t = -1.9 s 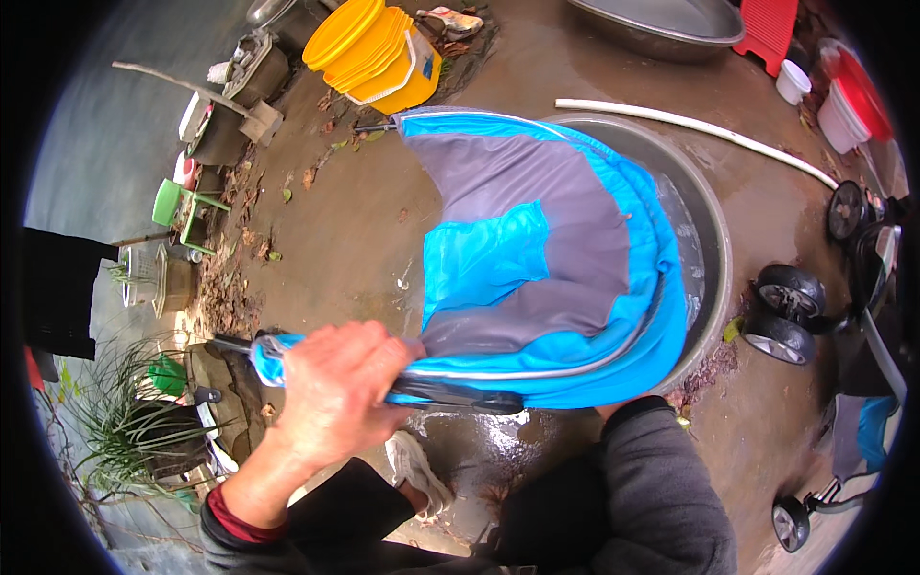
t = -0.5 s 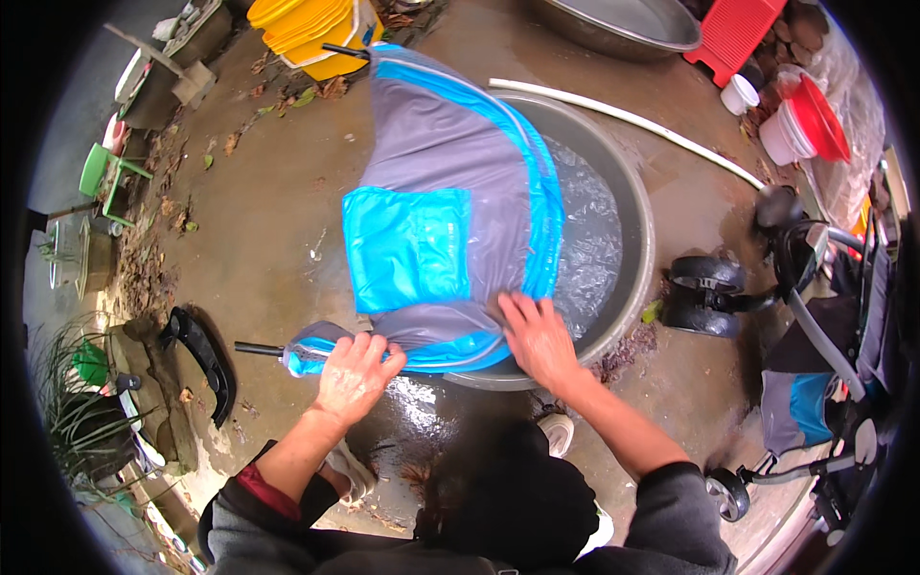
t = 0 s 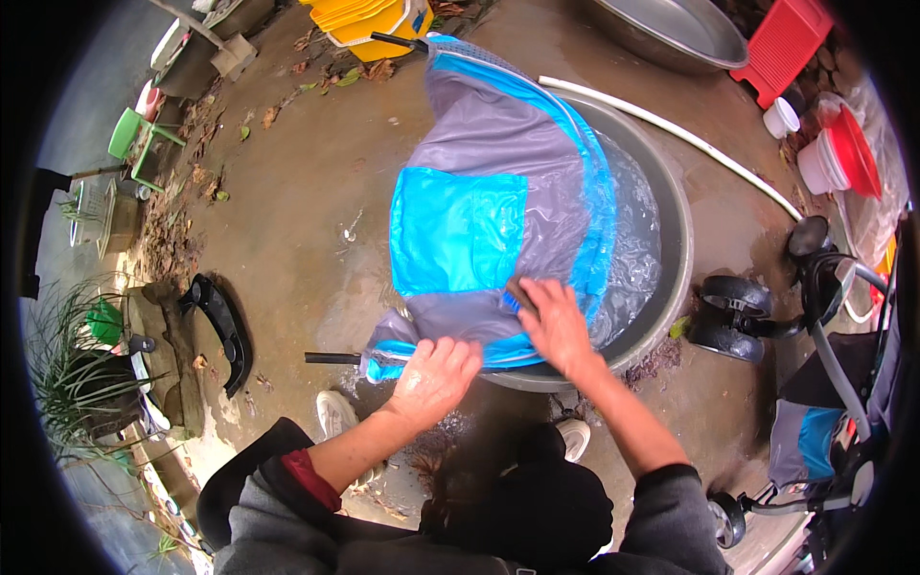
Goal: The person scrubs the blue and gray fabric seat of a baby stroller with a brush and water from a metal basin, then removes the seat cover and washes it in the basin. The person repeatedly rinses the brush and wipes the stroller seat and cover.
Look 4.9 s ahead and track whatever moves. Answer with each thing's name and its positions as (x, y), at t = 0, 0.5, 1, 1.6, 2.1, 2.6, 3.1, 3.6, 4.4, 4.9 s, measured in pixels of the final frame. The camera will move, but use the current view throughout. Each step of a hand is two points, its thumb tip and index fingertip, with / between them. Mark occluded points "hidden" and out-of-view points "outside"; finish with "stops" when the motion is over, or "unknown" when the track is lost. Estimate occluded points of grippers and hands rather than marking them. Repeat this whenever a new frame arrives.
blue and gray fabric stroller canopy: (496, 230) (509, 226) (503, 239) (506, 241) (514, 233) (509, 229) (497, 222) (497, 195) (458, 204) (468, 217)
scrub brush with blue and white bristles: (519, 298) (559, 232) (561, 305) (548, 290) (538, 279) (510, 321) (559, 250) (545, 255) (573, 182) (576, 157)
left hand: (458, 372)/(471, 345) (440, 381)/(439, 337) (387, 366)/(350, 342) (369, 333)/(364, 333) (419, 330)/(404, 322) (426, 341)/(403, 343) (376, 308)/(355, 312) (487, 310)/(493, 273) (425, 297)/(427, 288) (397, 326)/(397, 311)
right hand: (526, 311)/(526, 278) (555, 254)/(555, 224) (561, 329)/(550, 295) (453, 381)/(416, 370) (560, 294)/(552, 262) (539, 322)/(519, 302) (572, 278)/(567, 241) (551, 272)/(563, 247) (577, 214)/(569, 184) (594, 185)/(585, 156)

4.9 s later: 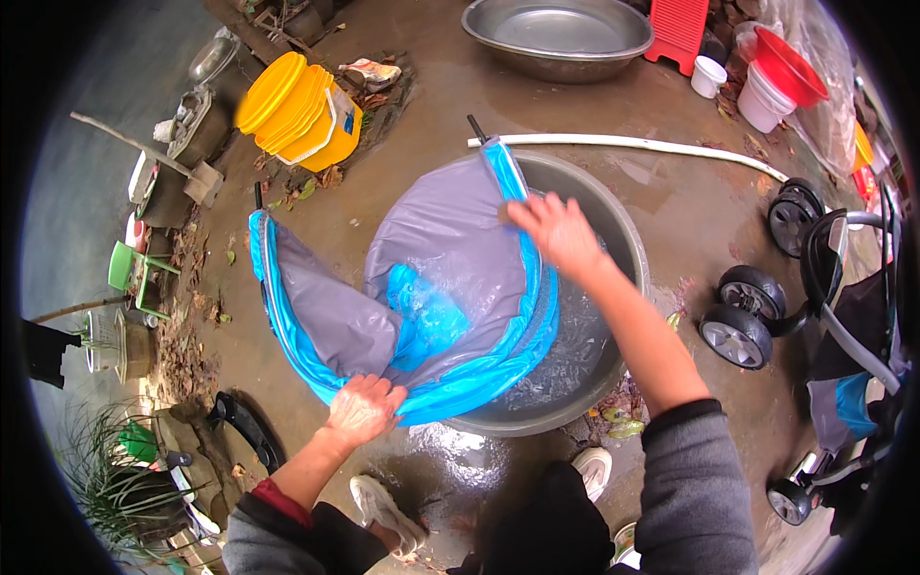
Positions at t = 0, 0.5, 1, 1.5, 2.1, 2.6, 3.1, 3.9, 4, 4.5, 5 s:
blue and gray fabric stroller canopy: (431, 305) (430, 311) (420, 311) (436, 313) (408, 276) (395, 272) (362, 269) (382, 266) (383, 261) (395, 261) (404, 257)
scrub brush with blue and white bristles: (515, 214) (554, 259) (496, 322) (547, 322) (583, 263) (579, 224) (549, 229) (417, 224) (478, 184) (545, 220) (473, 237)
left hand: (394, 417)/(388, 405) (405, 425)/(408, 386) (428, 392)/(418, 382) (401, 367)/(381, 352) (265, 281)/(279, 290) (243, 269)/(259, 276) (227, 242)/(236, 248) (252, 228)/(252, 227) (271, 216)/(266, 216) (300, 223)/(314, 230) (292, 227)/(325, 241)
right hand: (542, 234)/(523, 211) (556, 263)/(557, 242) (516, 336)/(512, 300) (512, 335)/(562, 309) (560, 286)/(602, 234) (551, 252)/(592, 193) (522, 250)/(562, 194) (446, 230)/(450, 191) (468, 212)/(476, 178) (537, 252)/(552, 218) (483, 281)/(492, 243)

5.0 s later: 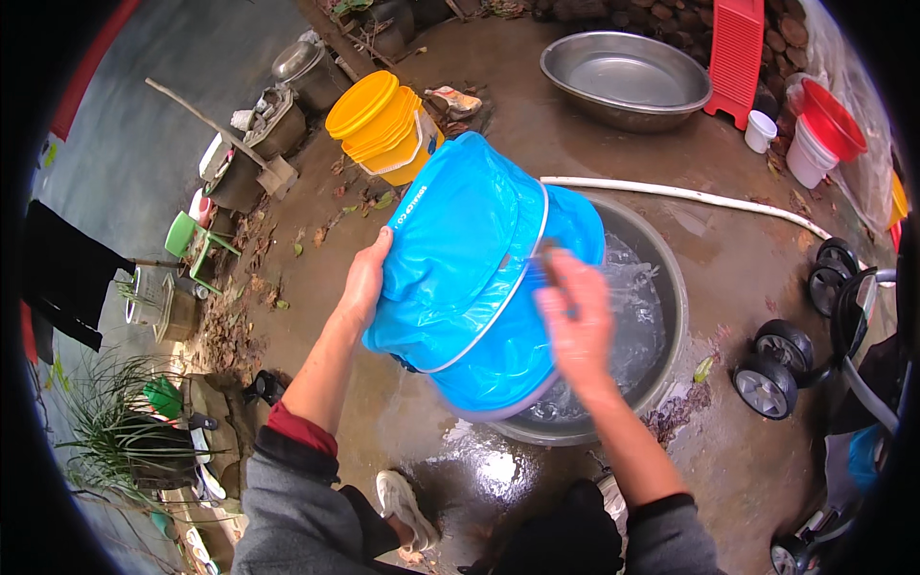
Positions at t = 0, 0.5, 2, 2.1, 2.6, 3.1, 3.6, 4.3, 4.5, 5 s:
blue and gray fabric stroller canopy: (482, 273) (505, 281) (324, 287) (303, 298) (199, 366) (206, 349) (228, 407) (314, 438) (299, 437) (299, 415)
scrub brush with blue and white bristles: (546, 263) (472, 268) (601, 365) (612, 359) (491, 292) (527, 322) (490, 364) (534, 388) (592, 361) (556, 371)
left hand: (388, 229)/(412, 248) (431, 246)/(435, 264) (247, 325)/(239, 312) (227, 344)/(221, 332) (162, 401)/(160, 385) (152, 401)/(152, 391) (218, 425)/(202, 417) (333, 480)/(328, 471) (320, 423)/(322, 423) (528, 373)/(514, 351)
right hand: (550, 301)/(561, 270) (479, 279)/(483, 246) (617, 347)/(600, 344) (630, 338)/(610, 335) (475, 255)/(475, 276) (519, 296)/(511, 310) (477, 344)/(479, 353) (513, 369)/(529, 376) (575, 354)/(595, 343) (548, 365)/(553, 353)

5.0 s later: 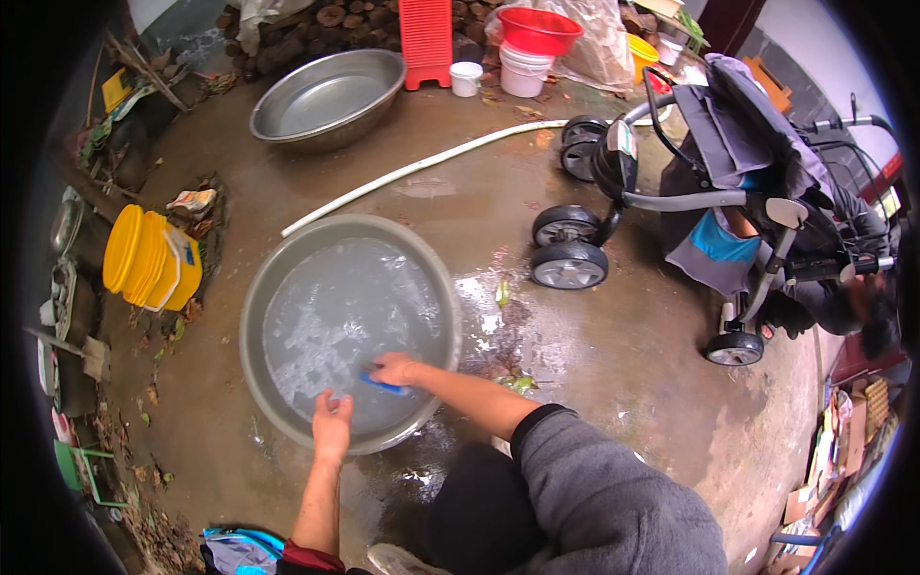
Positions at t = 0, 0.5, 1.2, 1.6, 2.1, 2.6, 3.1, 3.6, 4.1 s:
scrub brush with blue and white bristles: (384, 378) (315, 378) (283, 454) (364, 571) hidden hidden hidden hidden hidden
pale blue soap bar: hidden hidden hidden hidden hidden (481, 272) (357, 295) (247, 194) (670, 124)
left hand: (351, 393)/(333, 385) (322, 384)/(296, 361) (272, 460)/(252, 431) (373, 568)/(361, 571) (385, 556)/(379, 557) (344, 380)/(344, 357) (341, 284)/(351, 287) (282, 209)/(272, 180) (710, 151)/(678, 139)
right hand: (373, 378)/(372, 366) (468, 341)/(462, 334) (598, 466)/(598, 469) (606, 451)/(605, 452) (621, 444)/(621, 432) (486, 309)/(481, 262) (382, 302)/(369, 280) (784, 208)/(784, 180) (750, 167)/(768, 157)

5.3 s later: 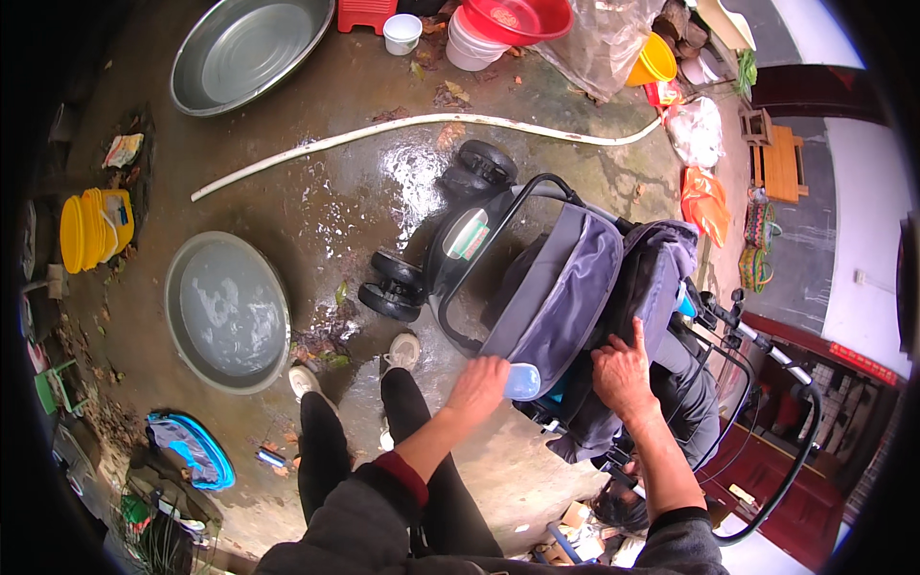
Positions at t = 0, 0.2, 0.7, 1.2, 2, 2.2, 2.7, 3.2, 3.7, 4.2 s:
scrub brush with blue and white bristles: (272, 459) (272, 459) (272, 459) (272, 459) (272, 459) (272, 459) (266, 456) (288, 459) (228, 424) (239, 315)
pale blue soap bar: (519, 381) (450, 346) (407, 335) (406, 307) (364, 358) (336, 370) (280, 321) (276, 322) (260, 333) hidden
blue and gray stroller seat cover: (561, 299) (530, 297) (503, 274) (507, 267) (495, 312) stops
left hand: (500, 388)/(498, 367) (461, 361)/(446, 341) (438, 344)/(434, 341) (428, 320)/(411, 308) (392, 372)/(379, 365) (353, 391)/(336, 378) (273, 457)/(276, 460) (286, 447)/(286, 463) (230, 419)/(215, 424) (221, 333)/(218, 338)
right hand: (603, 365)/(601, 360) (611, 365)/(615, 368) (526, 333)/(543, 294) (441, 309)/(450, 268) (368, 377)/(378, 343) (326, 381)/(326, 363) (291, 325)/(286, 317) (290, 322)/(286, 310) (280, 323)/(276, 311) (266, 296)/(264, 293)

